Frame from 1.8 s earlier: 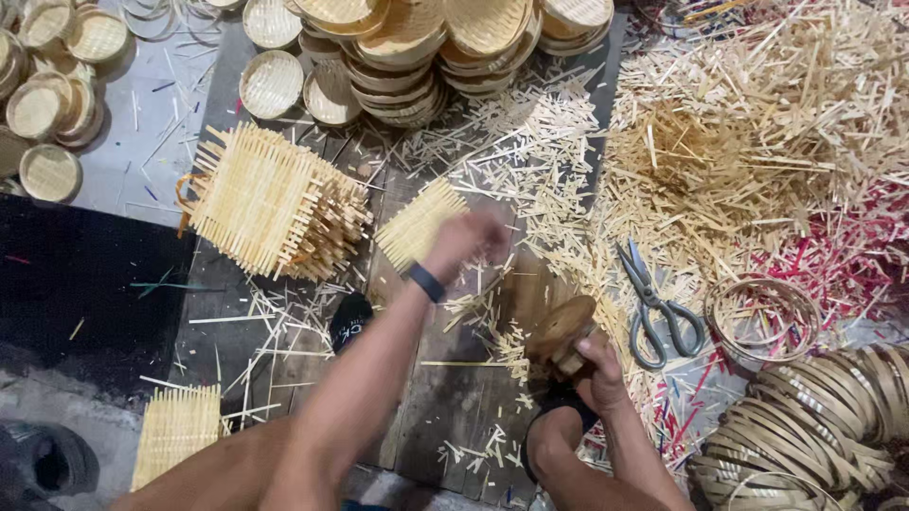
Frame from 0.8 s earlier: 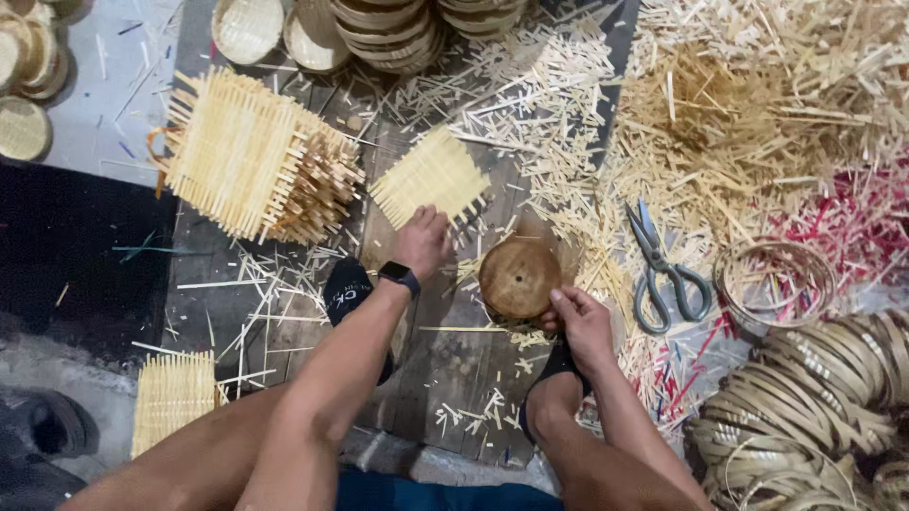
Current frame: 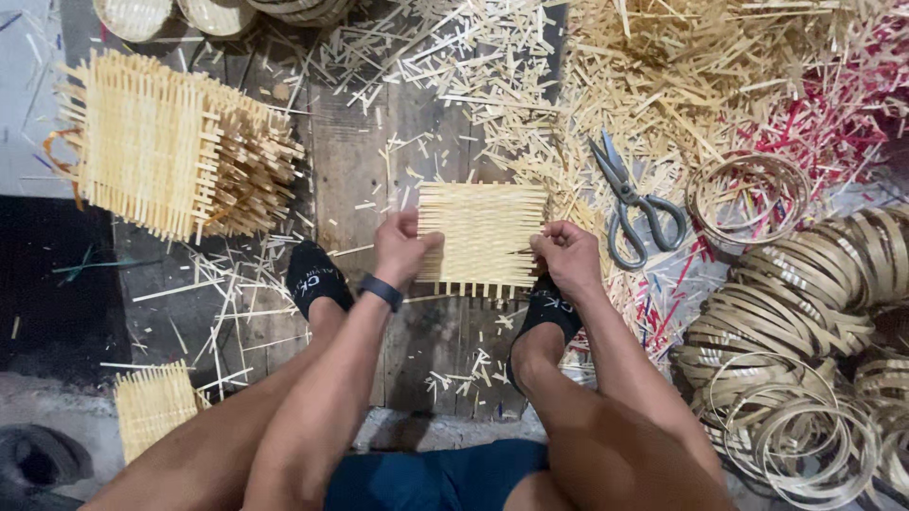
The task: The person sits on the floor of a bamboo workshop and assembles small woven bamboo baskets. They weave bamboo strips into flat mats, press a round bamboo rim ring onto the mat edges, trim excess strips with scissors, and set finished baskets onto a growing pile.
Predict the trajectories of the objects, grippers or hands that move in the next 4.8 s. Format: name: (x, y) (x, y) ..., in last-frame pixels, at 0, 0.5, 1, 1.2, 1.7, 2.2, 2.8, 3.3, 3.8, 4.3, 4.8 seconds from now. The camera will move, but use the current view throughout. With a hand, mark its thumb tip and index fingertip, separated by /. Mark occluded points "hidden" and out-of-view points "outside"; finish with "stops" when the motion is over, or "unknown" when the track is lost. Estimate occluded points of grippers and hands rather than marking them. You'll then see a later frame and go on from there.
woven bamboo mat: (481, 236) (490, 239) (509, 252) (510, 266) stops
bamboo rim ring: hidden hidden (744, 208) (736, 212) (707, 233) (730, 215) (650, 239) (598, 237) (550, 291) (563, 327) (491, 207)
left hand: (442, 235)/(423, 217) (445, 240)/(434, 227) (424, 242)/(394, 215) (395, 233)/(369, 212) (403, 228)/(380, 207) (424, 226)/(403, 203) (624, 260)/(628, 250) (521, 217)/(533, 209) (554, 221)/(536, 185) (457, 176)/(490, 258) (401, 161)/(430, 165)
right hand: (533, 238)/(539, 238) (529, 244)/(541, 238) (719, 245)/(727, 236) (722, 257)/(722, 254) (684, 269)/(690, 267) (698, 226)/(699, 231) (713, 299)/(709, 288) (691, 249)/(700, 220) (607, 306)/(603, 289) (518, 267)/(522, 266) (579, 167)/(536, 180)

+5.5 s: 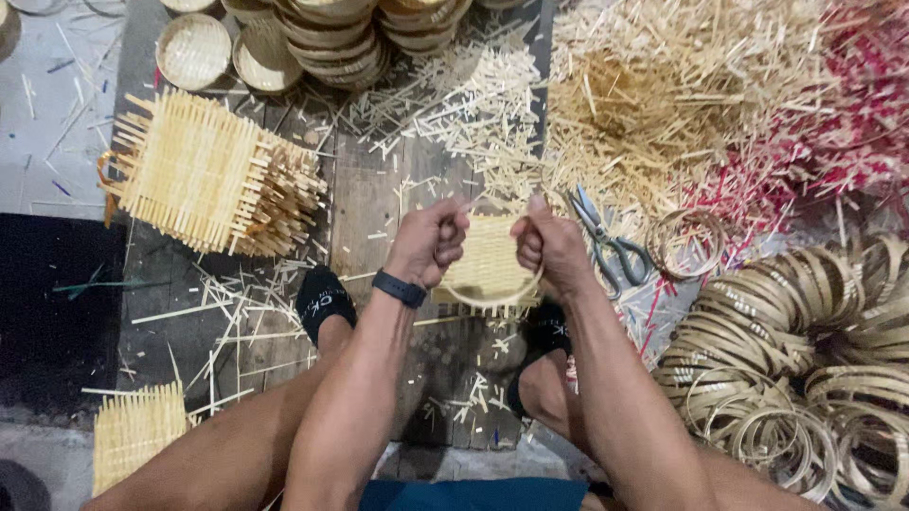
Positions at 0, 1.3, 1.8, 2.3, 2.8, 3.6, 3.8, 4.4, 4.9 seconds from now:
woven bamboo mat: (487, 260) (492, 270) (495, 274) (496, 268) (503, 261) (497, 254) (498, 253) (495, 254) (515, 245)
left hand: (453, 201)/(456, 221) (446, 259)/(439, 251) (453, 257)/(446, 247) (452, 255)/(445, 251) (508, 226)/(507, 222) (507, 222)/(507, 222) (508, 219)/(506, 218) (509, 219)/(495, 227) (504, 248)/(509, 242)
right hand: (535, 204)/(521, 234) (521, 261)/(528, 256) (521, 262)/(527, 258) (516, 265)/(525, 258) (478, 290)/(474, 305) (481, 292)/(475, 308) (478, 291)/(474, 306) (520, 246)/(524, 249) (651, 246)/(663, 240)

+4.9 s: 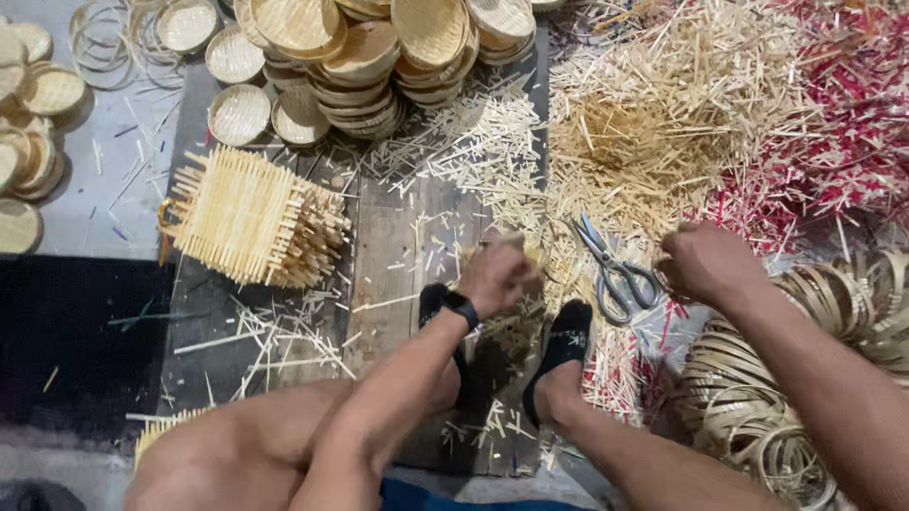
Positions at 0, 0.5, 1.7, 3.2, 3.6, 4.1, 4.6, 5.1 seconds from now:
round wooden mold with handle: hidden (494, 288) (498, 285) (512, 296) (505, 292) (507, 295) stops
large metal scissors: (612, 270) (608, 265) (580, 305) (575, 293) (566, 290) (563, 289) (555, 286) (553, 289)
woven bamboo mat: (520, 267) (490, 285) (498, 276) (507, 289) (498, 287) (500, 289) (502, 286) (497, 293)
thin bamboo ring: hidden (559, 254) (696, 207) stops
left hand: (514, 276)/(518, 270) (520, 302)/(495, 268) (517, 300)/(478, 268) (509, 319)/(511, 270) (508, 317)/(497, 262) (495, 308)/(510, 271) (516, 316)/(506, 268) (510, 321)/(508, 270)
right hand: (654, 268)/(665, 262) (589, 308)/(613, 286) (579, 331)/(600, 315) (592, 306)/(609, 298) (586, 304)/(600, 295) (578, 310)/(602, 299) (570, 312)/(593, 293) (575, 305)/(591, 297)

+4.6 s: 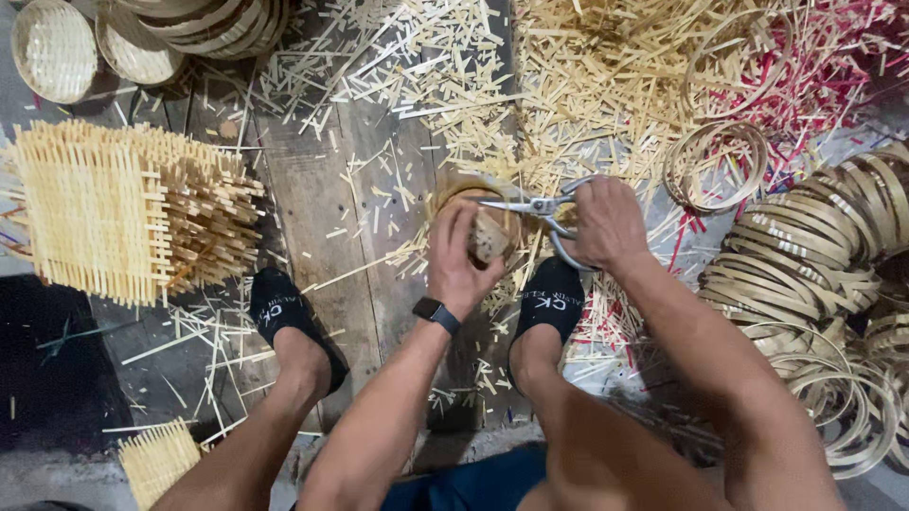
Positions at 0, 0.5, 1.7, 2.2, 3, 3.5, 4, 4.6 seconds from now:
round wooden mold with handle: (484, 231) (481, 232) (475, 231) (473, 233) (487, 231) (480, 236) (503, 239) (542, 233)
large metal scissors: (540, 207) (538, 209) (538, 211) (620, 175) stops
woven bamboo mat: (473, 217) (469, 225) (470, 229) (474, 232) (487, 242) (481, 241) (489, 217) outside
bamboo rim ring: (474, 221) (469, 227) (470, 229) (474, 232) (487, 239) (481, 238) (489, 217) outside
left hand: (493, 257)/(472, 201) (487, 260)/(475, 201) (485, 261)/(494, 235) (434, 197)/(420, 191) (443, 210)/(451, 206) (456, 252)/(459, 246) (474, 219)/(475, 208) outside
right hand: (560, 231)/(589, 204) (567, 222)/(586, 207) (556, 223)/(583, 206) (612, 217)/(652, 189) (525, 230)/(522, 242) (514, 242)/(518, 250) (497, 255)/(512, 235) (591, 229)/(545, 219)

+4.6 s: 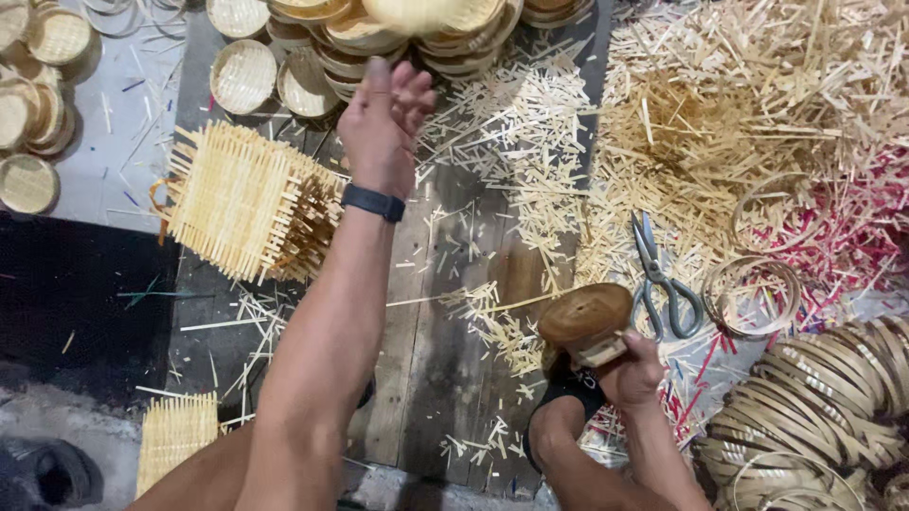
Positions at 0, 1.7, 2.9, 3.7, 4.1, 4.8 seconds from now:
round wooden mold with handle: (587, 324) (518, 293) hidden hidden hidden hidden
woven bamboo mat: (415, 11) hidden hidden outside outside hidden
woven bamboo mat: (239, 199) (418, 195) (496, 309) (513, 332) stops
bamboo rim ring: (415, 11) hidden hidden outside outside hidden
bamboo rim ring: hidden hidden (755, 311) (676, 438) (568, 455) (516, 314)
left hand: (380, 79)/(404, 85) (420, 249)/(439, 266) (442, 294)/(418, 275) (647, 359)/(651, 356) (528, 280)/(520, 359) (478, 241)/(476, 267)
right hand: (632, 332)/(590, 313) (597, 305)/(571, 303) (703, 304)/(736, 308) (695, 398)/(706, 372) (544, 394)/(550, 377) (579, 263)/(564, 290)

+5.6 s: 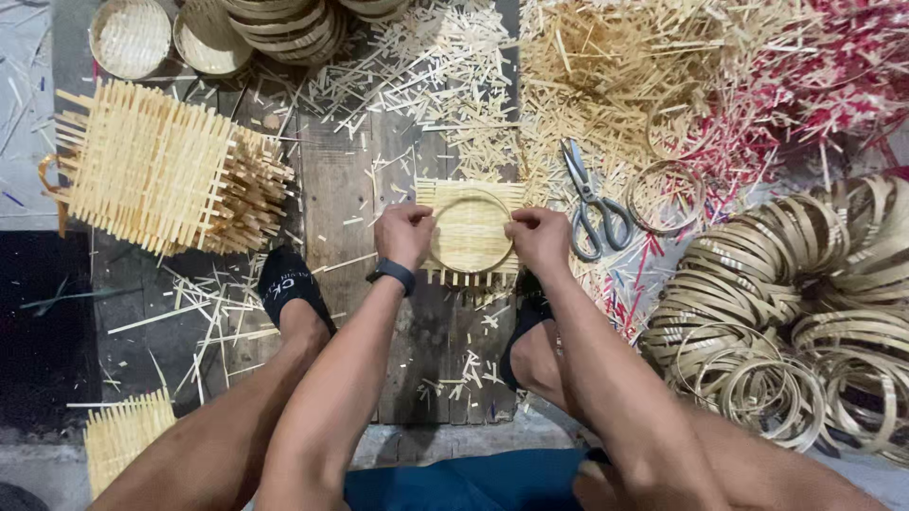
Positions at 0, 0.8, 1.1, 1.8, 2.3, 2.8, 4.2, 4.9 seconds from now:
large metal scissors: (592, 202) (592, 202) (592, 202) (592, 202) (592, 202) (592, 202) (569, 234) (539, 251)
woven bamboo mat: (472, 230) (468, 235) (468, 232) (474, 235) (483, 241) (473, 250) (457, 229) (473, 230)
bamboo rim ring: (472, 231) (464, 232) (467, 233) (473, 239) (480, 245) (473, 251) (458, 231) (473, 233)
left hand: (431, 218)/(427, 210) (426, 225)/(419, 217) (429, 225)/(424, 218) (446, 202)/(444, 202) (473, 198)/(474, 201) (475, 194)/(464, 209) (471, 262)/(469, 202) (479, 272)/(482, 214)
right hand: (508, 227)/(516, 218) (502, 227)/(509, 219) (505, 228)/(511, 221) (504, 242)/(506, 250) (466, 286)/(466, 308) (498, 229)/(505, 244) (545, 270)/(555, 275) (548, 273)/(571, 255)

